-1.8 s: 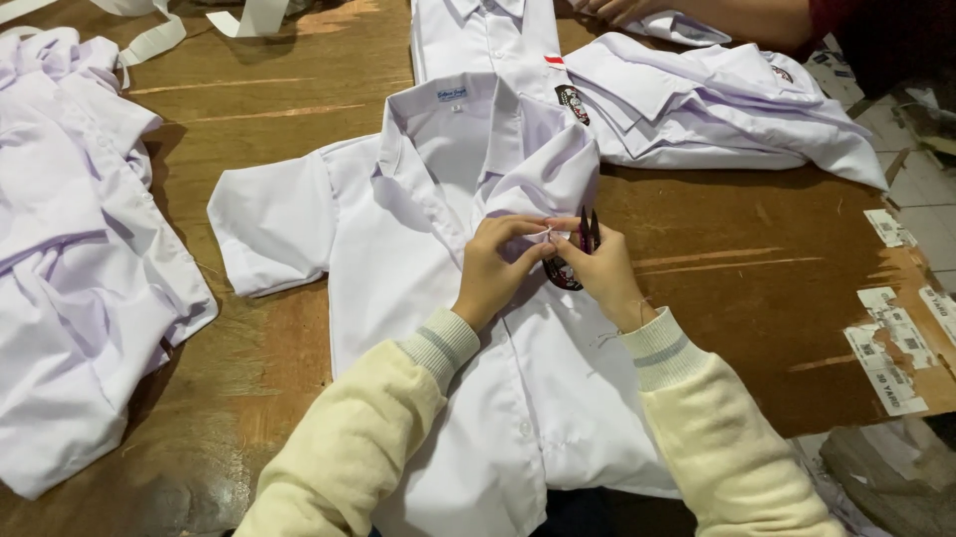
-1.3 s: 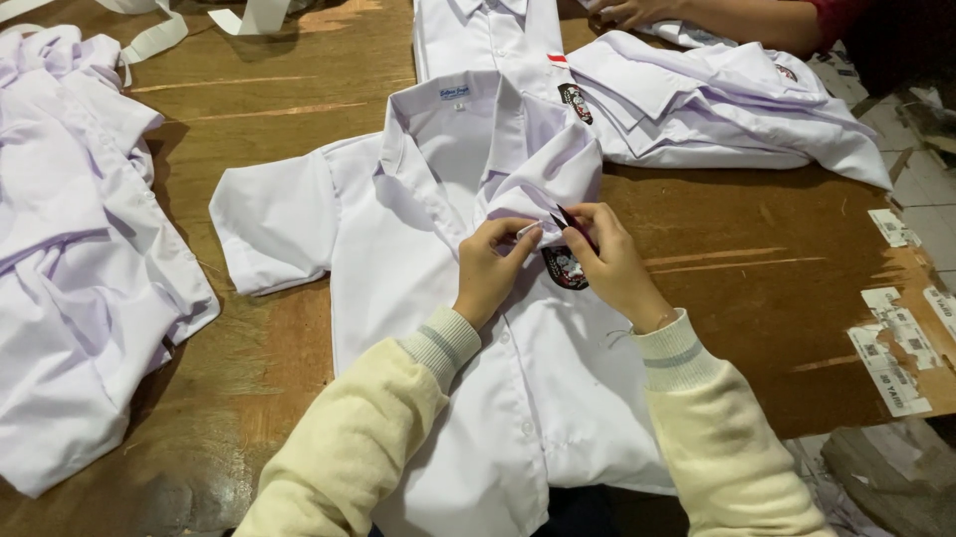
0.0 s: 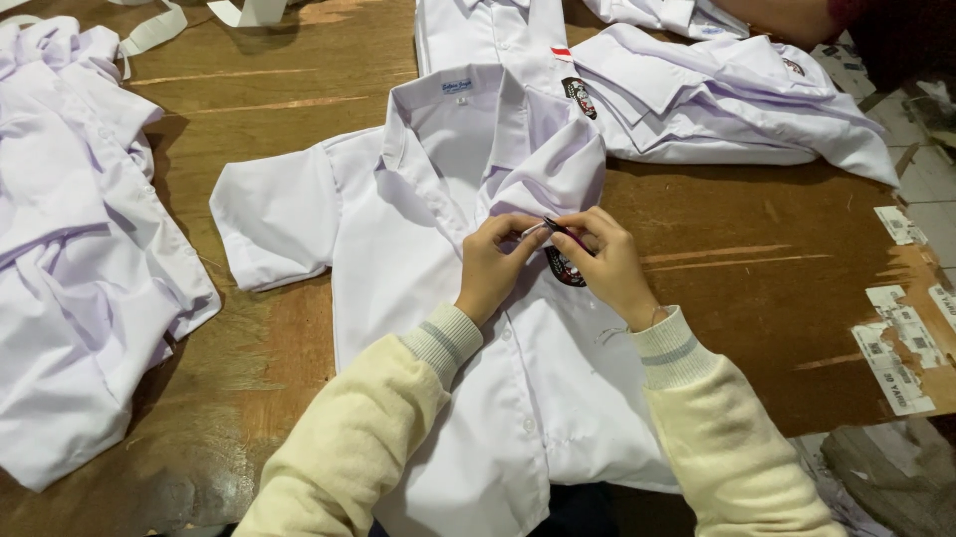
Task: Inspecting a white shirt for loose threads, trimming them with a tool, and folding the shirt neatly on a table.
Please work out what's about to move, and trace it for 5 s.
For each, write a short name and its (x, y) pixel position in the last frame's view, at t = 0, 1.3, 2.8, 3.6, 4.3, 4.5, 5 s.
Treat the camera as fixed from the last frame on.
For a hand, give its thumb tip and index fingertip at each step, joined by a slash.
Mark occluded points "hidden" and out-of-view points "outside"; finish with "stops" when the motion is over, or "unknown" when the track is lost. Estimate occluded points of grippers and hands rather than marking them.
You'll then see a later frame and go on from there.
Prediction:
black and pink thread snips: (568, 234) (575, 235) (568, 234) (667, 229) (688, 256) stops
left hand: (550, 231)/(543, 222) (549, 233)/(540, 223) (552, 234)/(536, 229) (528, 229)/(524, 196) (535, 258)/(561, 240) (530, 260)/(557, 240) (537, 262)/(559, 249)
right hand: (554, 234)/(554, 220) (561, 237)/(563, 217) (559, 237)/(559, 221) (659, 239)/(669, 223) (608, 203)/(609, 203) (542, 270)/(555, 210) (711, 198)/(735, 176)

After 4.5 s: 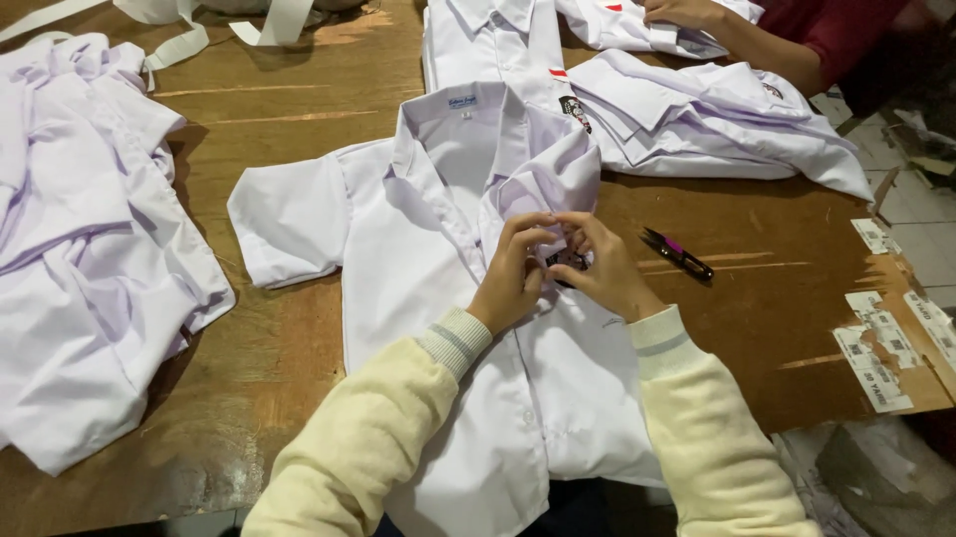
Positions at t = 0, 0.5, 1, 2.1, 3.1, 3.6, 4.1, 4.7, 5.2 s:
white short-sleeved shirt with badge: (508, 328) (508, 332) (506, 335) (498, 313) (504, 307) (505, 318) (506, 316) (506, 318) (503, 304)
left hand: (531, 260)/(556, 239) (537, 263)/(558, 250) (544, 277)/(547, 280) (506, 172)/(493, 171) (480, 166)/(461, 144) (283, 160)/(296, 169) (263, 249)/(257, 252) (489, 256)/(498, 257) (463, 271)/(464, 234)
right hand: (541, 270)/(554, 214) (698, 205)/(719, 185) (694, 214)/(712, 218) (686, 421)/(697, 439) (756, 478)/(772, 466) (594, 496)/(590, 480) (482, 449)/(483, 415) (508, 234)/(502, 206) (488, 257)/(485, 221)

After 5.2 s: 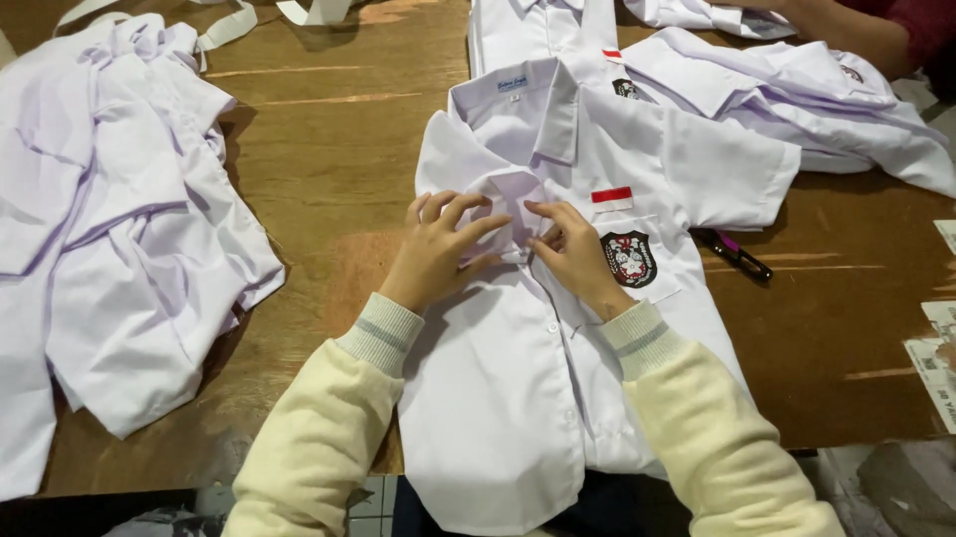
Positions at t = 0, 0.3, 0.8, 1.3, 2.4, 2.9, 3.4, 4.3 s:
black and pink thread snips: (736, 254) (736, 254) (736, 254) (736, 254) (737, 257) (720, 248) (722, 257) (544, 262)
left hand: (503, 257)/(506, 219) (490, 252)/(492, 225) (508, 257)/(515, 241) (515, 266)/(509, 244) (511, 257)/(517, 249) (511, 258)/(518, 246) (510, 260)/(519, 240) (512, 262)/(522, 238)
right hand: (528, 243)/(526, 205) (533, 234)/(529, 216) (524, 241)/(533, 240) (527, 232)/(537, 235) (739, 278)/(763, 259) (721, 267)/(733, 238) (714, 280)/(729, 235) (536, 266)/(535, 254)

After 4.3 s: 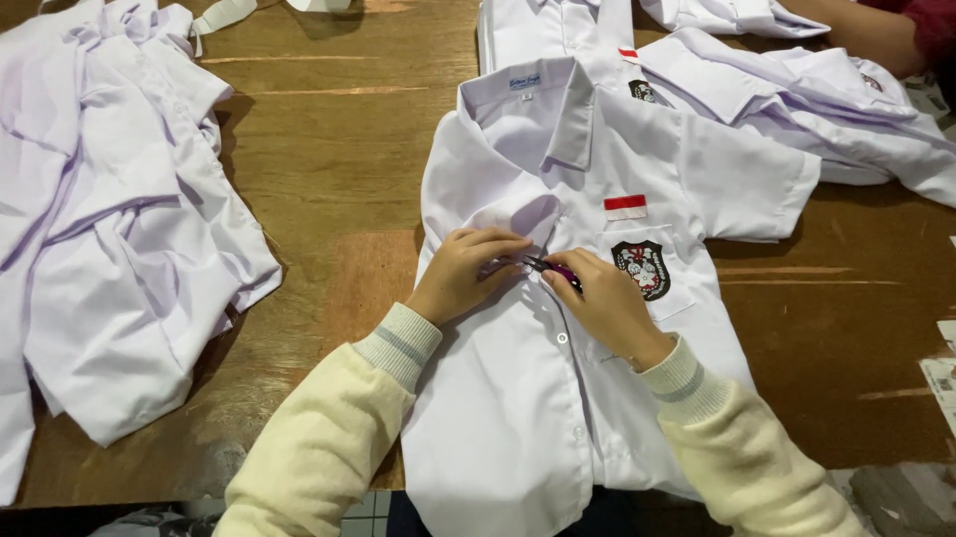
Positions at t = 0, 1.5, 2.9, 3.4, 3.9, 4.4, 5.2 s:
black and pink thread snips: (554, 270) (581, 250) (814, 333) (815, 336) (811, 342) (827, 349) (827, 349)
left hand: (521, 269)/(534, 244) (502, 243)/(513, 226) (299, 480)/(280, 515) outside/(374, 474) outside (378, 376)/(431, 345) (356, 156)/(366, 87)
right hand: (546, 274)/(545, 261) (571, 246)/(573, 239) (804, 335)/(815, 326) (798, 343)/(818, 323) (820, 341)/(832, 323) (664, 518)/(659, 503) outside

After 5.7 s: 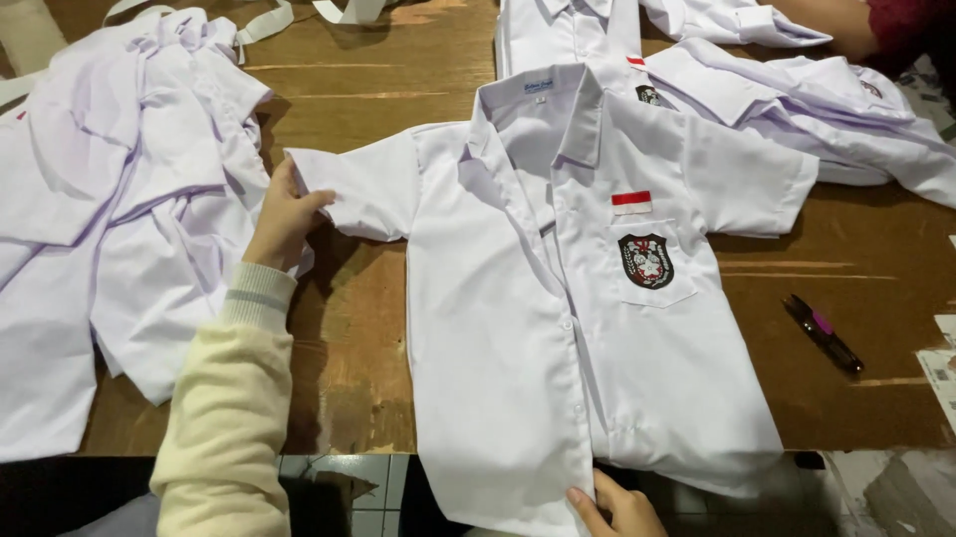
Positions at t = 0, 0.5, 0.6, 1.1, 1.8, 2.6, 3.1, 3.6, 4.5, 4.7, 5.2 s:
left hand: (335, 195)/(322, 156) (323, 205)/(305, 225) (322, 202)/(325, 202) (355, 214)/(298, 151) (316, 230)/(267, 158) (385, 167)/(388, 147) (458, 159)/(457, 137) (425, 108)/(424, 105) (451, 140)/(447, 107) (452, 132)/(441, 111) (463, 121)/(448, 123)
right hand: (575, 491)/(569, 475) (573, 493)/(574, 480) (572, 489)/(575, 476) (595, 484)/(583, 470) (592, 477)/(586, 493) (778, 443)/(777, 460) (750, 477)/(754, 461) (766, 515)/(775, 489) (587, 179)/(593, 123) (572, 165)/(594, 110) (584, 154)/(605, 132)

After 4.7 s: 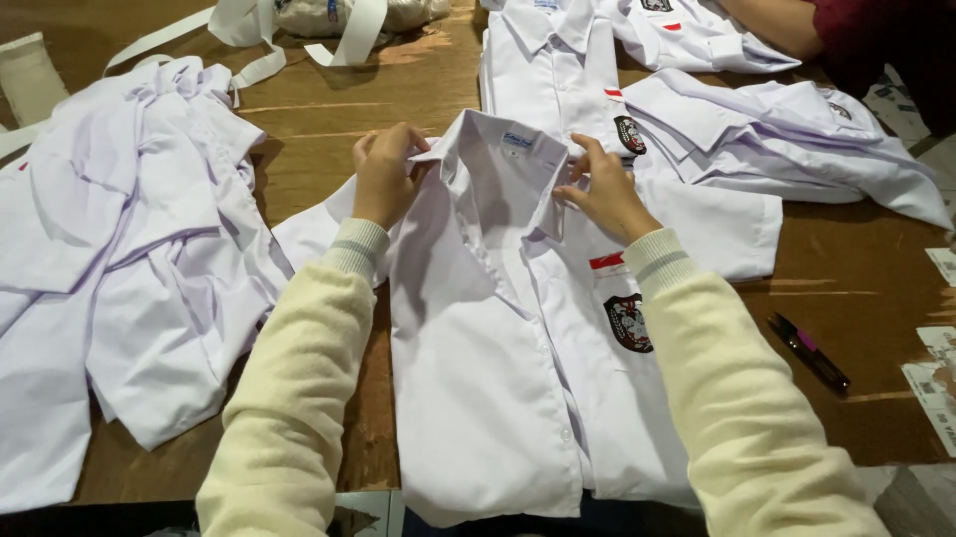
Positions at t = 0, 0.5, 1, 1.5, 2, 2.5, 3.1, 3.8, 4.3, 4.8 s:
left hand: (437, 164)/(425, 146) (447, 154)/(432, 158) (466, 197)/(480, 171) (509, 188)/(502, 142) (499, 169)/(494, 161) (513, 177)/(512, 172) (415, 157)/(390, 147) (231, 110)/(238, 101) (520, 211)/(479, 190) (291, 206)/(276, 203)
right hand: (554, 192)/(573, 140) (564, 182)/(583, 161) (581, 157)/(599, 138) (532, 167)/(553, 139) (529, 171)/(554, 168) (535, 183)/(547, 164) (569, 147)/(584, 143) (577, 145)/(590, 138) (564, 171)/(570, 164) (600, 162)/(604, 153)

